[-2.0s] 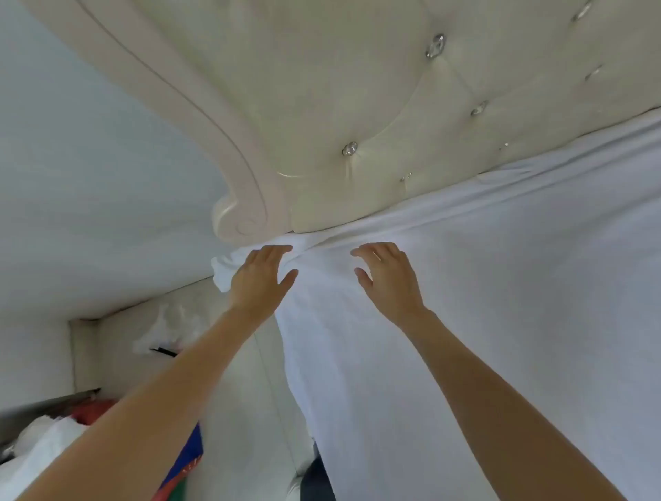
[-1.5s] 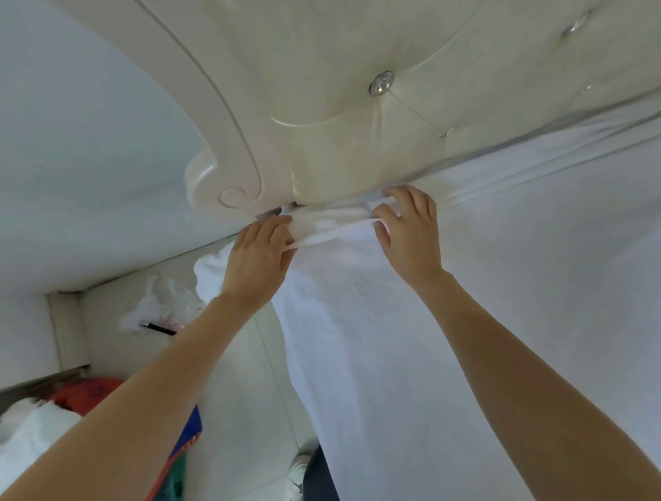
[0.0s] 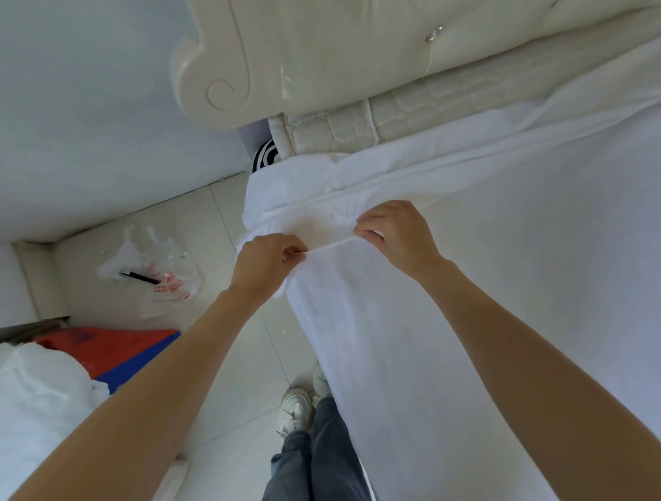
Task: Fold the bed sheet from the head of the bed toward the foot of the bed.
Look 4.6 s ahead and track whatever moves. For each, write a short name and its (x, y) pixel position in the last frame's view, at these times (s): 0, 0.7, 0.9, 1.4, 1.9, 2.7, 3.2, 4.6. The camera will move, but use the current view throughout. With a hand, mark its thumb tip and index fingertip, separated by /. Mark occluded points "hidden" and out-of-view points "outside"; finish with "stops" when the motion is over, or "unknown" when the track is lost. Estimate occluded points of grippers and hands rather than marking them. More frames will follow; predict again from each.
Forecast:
white bed sheet: (485, 258) (598, 392) outside outside outside outside outside outside
left hand: (301, 251)/(303, 250) (304, 399)/(323, 393) outside outside outside outside outside outside
right hand: (364, 231)/(363, 236) (450, 394)/(449, 396) outside outside outside outside outside outside

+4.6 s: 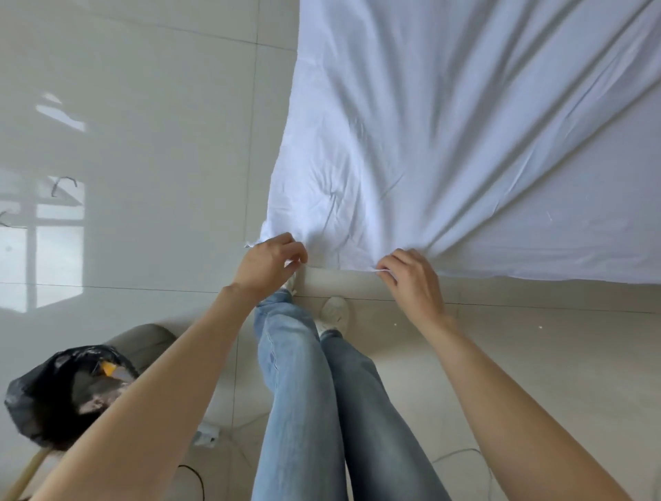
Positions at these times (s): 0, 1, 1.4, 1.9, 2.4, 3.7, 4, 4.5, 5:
white bed sheet: (465, 139) (523, 151) (549, 156) (549, 156) (605, 86) outside outside outside outside
left hand: (295, 263)/(301, 261) (436, 259)/(442, 249) (427, 282)/(430, 264) outside (645, 134)/(638, 131) outside outside outside outside
right hand: (383, 273)/(384, 272) (536, 208)/(526, 207) (509, 303)/(504, 282) outside outside outside outside outside outside

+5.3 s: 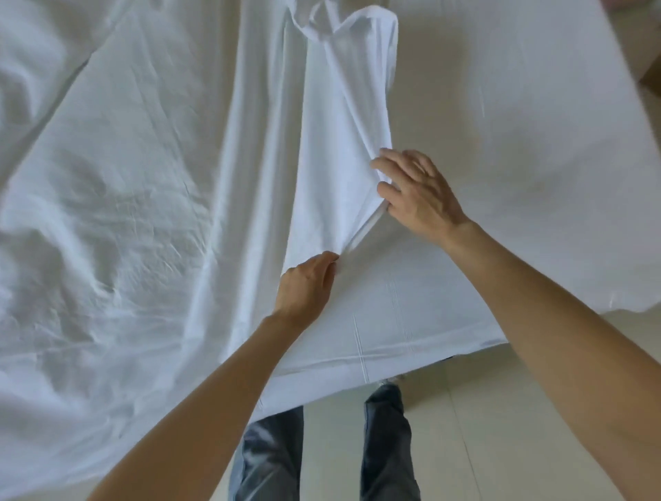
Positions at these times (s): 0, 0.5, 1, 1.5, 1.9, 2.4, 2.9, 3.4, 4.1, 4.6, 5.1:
white bed sheet: (299, 196) (350, 212) (348, 217) (351, 227) (354, 232) (350, 241) (341, 229) (332, 210) (332, 210) (381, 167) (434, 172)
left hand: (330, 261)/(333, 257) (419, 346)/(410, 343) (418, 341)/(415, 339) (409, 334)/(400, 330) (416, 340)/(411, 336) (423, 351)/(420, 346) (435, 375)/(429, 370) (422, 421)/(421, 389) (496, 240)/(464, 212) (570, 191)/(512, 155) (648, 238)/(642, 220)
right hand: (397, 183)/(391, 191) (525, 322)/(504, 326) (481, 281)/(471, 278) (503, 363)/(502, 354) (488, 369)/(489, 371) (514, 406)/(504, 403) (500, 340)/(497, 334) (515, 399)/(495, 375) (547, 237)/(562, 210) (616, 219)/(616, 220) outside

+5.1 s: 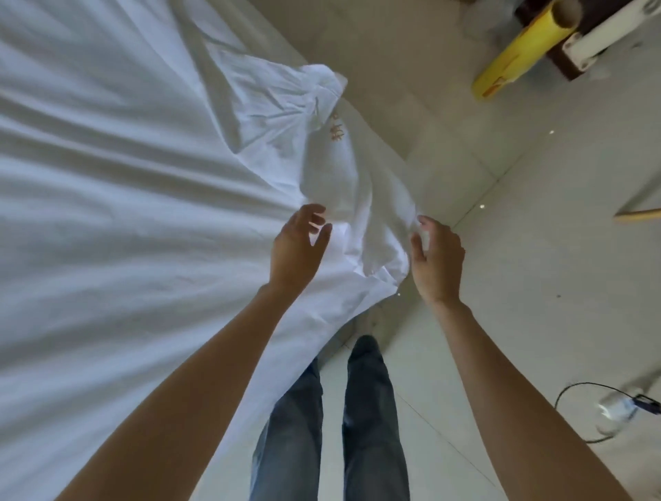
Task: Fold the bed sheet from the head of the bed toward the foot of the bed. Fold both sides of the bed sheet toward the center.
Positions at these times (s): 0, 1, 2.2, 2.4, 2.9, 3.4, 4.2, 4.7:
white bed sheet: (165, 227) (189, 130) (189, 130) (189, 130) (189, 130) (71, 81) (45, 25) outside
left hand: (330, 225)/(322, 206) (415, 132)/(424, 104) outside outside outside outside outside outside
right hand: (412, 232)/(420, 220) (488, 177)/(494, 161) outside outside outside outside outside outside

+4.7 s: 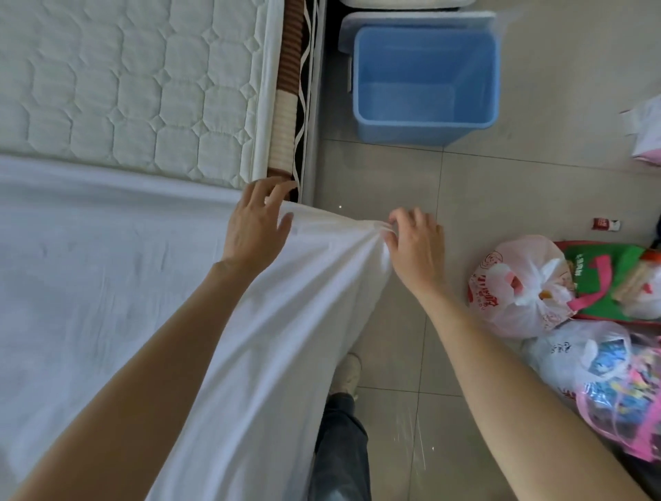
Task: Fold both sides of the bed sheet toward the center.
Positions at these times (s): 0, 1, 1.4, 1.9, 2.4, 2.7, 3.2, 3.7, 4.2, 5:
white bed sheet: (155, 310) (141, 288) (151, 286) (140, 311) (116, 327) (108, 336) (148, 306) (139, 357) (76, 444) outside
left hand: (286, 213)/(289, 188) (293, 195)/(287, 192) (291, 187)/(287, 187) (276, 262)/(253, 213) (282, 282)/(269, 237) (268, 284)/(256, 249) (280, 257)/(261, 216) (355, 313)/(329, 282) (246, 333)/(243, 328) outside
right hand: (386, 231)/(396, 227) (336, 192)/(337, 196) (357, 190)/(354, 177) (287, 198)/(296, 179) (310, 216)/(311, 194) (307, 228)/(304, 201) (325, 243)/(331, 233) (326, 263)/(362, 280) (337, 325)/(351, 340) outside/(212, 500)

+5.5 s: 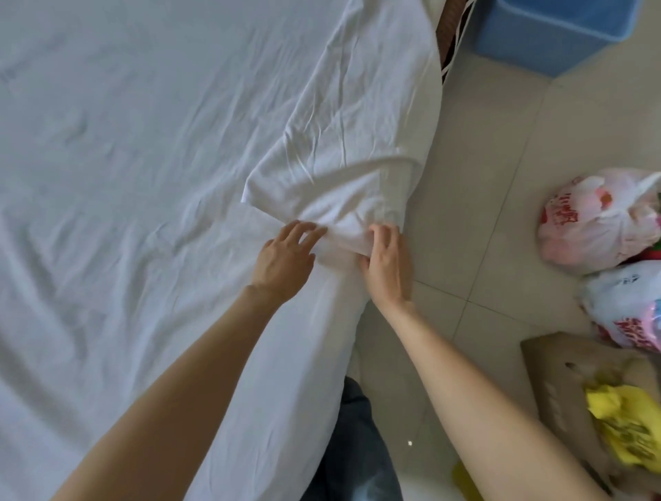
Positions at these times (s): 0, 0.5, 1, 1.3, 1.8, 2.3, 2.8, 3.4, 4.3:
white bed sheet: (191, 227) (218, 219) (138, 229) (46, 267) (166, 304) (109, 346) outside outside (14, 393)
left hand: (312, 253)/(322, 224) (339, 239)/(348, 231) (207, 259)/(219, 254) (179, 373)/(200, 313) (235, 386)/(257, 373) (186, 384)/(189, 382) (35, 385)/(64, 362) outside outside
right hand: (368, 262)/(370, 237) (369, 254)/(374, 240) (375, 317)/(371, 293) (182, 357)/(182, 333) (307, 435)/(323, 404) (299, 488)/(305, 472) outside outside outside

